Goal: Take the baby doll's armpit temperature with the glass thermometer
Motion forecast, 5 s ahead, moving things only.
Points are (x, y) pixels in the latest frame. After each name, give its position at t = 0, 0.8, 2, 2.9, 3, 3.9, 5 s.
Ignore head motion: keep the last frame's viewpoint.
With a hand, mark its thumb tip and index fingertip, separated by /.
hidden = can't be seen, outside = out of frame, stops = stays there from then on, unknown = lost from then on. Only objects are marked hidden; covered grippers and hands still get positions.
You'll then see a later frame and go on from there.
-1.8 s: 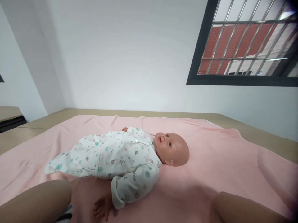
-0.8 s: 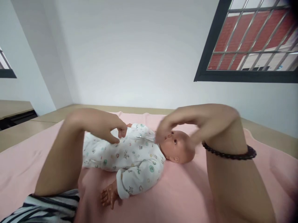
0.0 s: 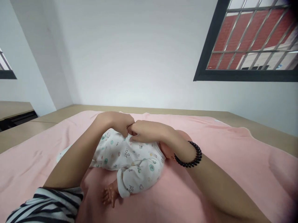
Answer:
white patterned baby shirt: (137, 155) (137, 155) (137, 154) (136, 155) (136, 155) (137, 156) (135, 169)
left hand: (122, 134)/(125, 127) (123, 139)/(125, 137) (127, 140)/(128, 135) (129, 142)/(127, 138) (128, 142)/(128, 138) (125, 135)/(124, 129) (120, 143)/(125, 140)
right hand: (135, 139)/(137, 139) (145, 148)/(135, 137) (147, 149)/(136, 136) (147, 149)/(136, 135) (147, 149)/(136, 135) (145, 147)/(137, 138) (156, 149)/(151, 144)

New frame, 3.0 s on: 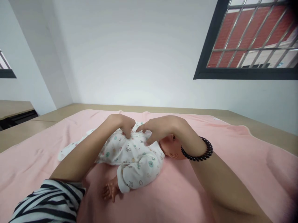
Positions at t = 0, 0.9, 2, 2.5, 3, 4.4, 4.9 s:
white patterned baby shirt: (136, 152) (137, 153) (135, 166) stops
left hand: (128, 140)/(127, 135) (124, 133)/(124, 127) (120, 141)/(124, 138) (122, 135)/(126, 131) (131, 130)/(131, 123) (141, 135)/(138, 136) (140, 134)/(139, 133)
right hand: (146, 146)/(136, 133) (145, 145)/(137, 136) (155, 146)/(150, 141) (150, 141)/(150, 136) (171, 126)/(167, 121) (150, 126)/(149, 126) unknown

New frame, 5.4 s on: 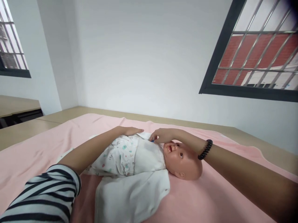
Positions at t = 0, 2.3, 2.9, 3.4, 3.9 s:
white patterned baby shirt: (136, 180) (136, 172) (138, 171) (138, 167) (138, 166)
left hand: (144, 129)/(140, 134) (128, 137)/(131, 136) (128, 137)/(131, 137) (128, 136)/(130, 137) (139, 133)/(137, 140)

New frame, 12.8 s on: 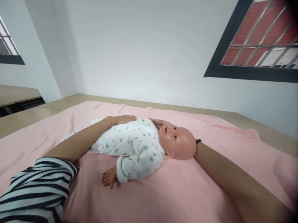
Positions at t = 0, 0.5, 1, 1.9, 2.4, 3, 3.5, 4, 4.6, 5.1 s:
white patterned baby shirt: (136, 146) (136, 146) (136, 146) (136, 146) (136, 147) (135, 161) stops
left hand: (137, 118)/(138, 122) (137, 118)/(138, 122) (137, 119)/(138, 122) (134, 121)/(135, 116) (116, 134)/(119, 132) (110, 133)/(120, 130) (120, 120)/(125, 114) (141, 123)/(139, 124) (150, 130)/(155, 129) (151, 126)/(158, 124)

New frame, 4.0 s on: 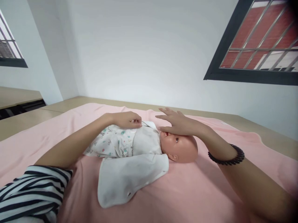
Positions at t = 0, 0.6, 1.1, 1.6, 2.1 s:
glass thermometer with blue end: (146, 125) (149, 123) (151, 122) (151, 115) (160, 116)
left hand: (141, 126)/(139, 127) (150, 133)/(155, 132) (151, 129)/(159, 128) (150, 117)/(152, 111) (144, 115)/(146, 115)
right hand: (158, 129)/(155, 117) (159, 129)/(156, 118) (157, 122)/(154, 117) (159, 114)/(158, 115) (179, 119)/(177, 117)

